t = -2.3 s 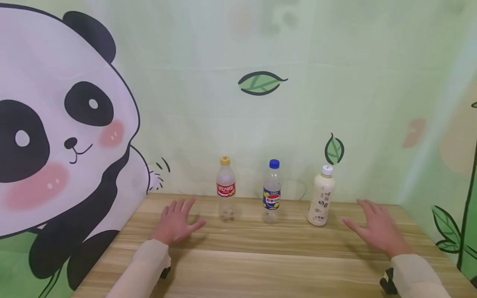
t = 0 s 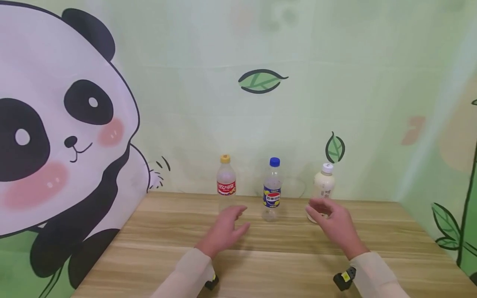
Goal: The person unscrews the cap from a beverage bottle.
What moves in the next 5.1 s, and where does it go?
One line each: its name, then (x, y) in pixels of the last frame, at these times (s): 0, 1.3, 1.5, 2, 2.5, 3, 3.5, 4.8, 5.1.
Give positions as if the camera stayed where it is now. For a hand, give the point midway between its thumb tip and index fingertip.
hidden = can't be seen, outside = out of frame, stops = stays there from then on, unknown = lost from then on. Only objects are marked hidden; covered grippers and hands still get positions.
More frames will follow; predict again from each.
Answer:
clear Pepsi bottle with blue label: (272, 194) (272, 194) (272, 194) (272, 193) (272, 192) (272, 190) (272, 191) (274, 200) (274, 205)
blue bottle cap: (275, 162) (275, 162) (275, 162) (274, 161) (275, 161) (275, 162) (275, 162) (276, 170) (278, 173)
left hand: (245, 210) (261, 200) (263, 198) (266, 190) (267, 187) (271, 186) (271, 186) (274, 195) (276, 201)
right hand: (300, 200) (282, 180) (281, 175) (275, 162) (270, 157) (267, 159) (267, 160) (268, 168) (269, 172)

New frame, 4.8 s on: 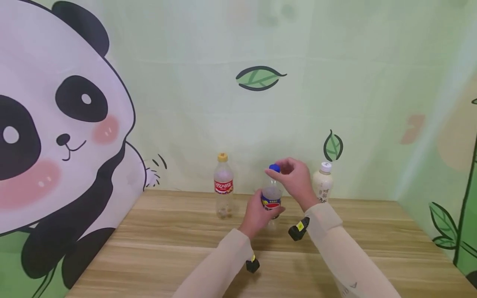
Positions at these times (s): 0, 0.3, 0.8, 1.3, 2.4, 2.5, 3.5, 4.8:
clear Pepsi bottle with blue label: (271, 199) (272, 204) (273, 215) (276, 225) (275, 231) stops
blue bottle cap: (274, 169) (276, 173) (278, 182) (281, 191) (279, 197) stops
left hand: (272, 194) (273, 200) (276, 210) (281, 220) (279, 223) (279, 224) (278, 226) (277, 228)
right hand: (265, 167) (266, 171) (268, 180) (270, 189) (268, 195) stops

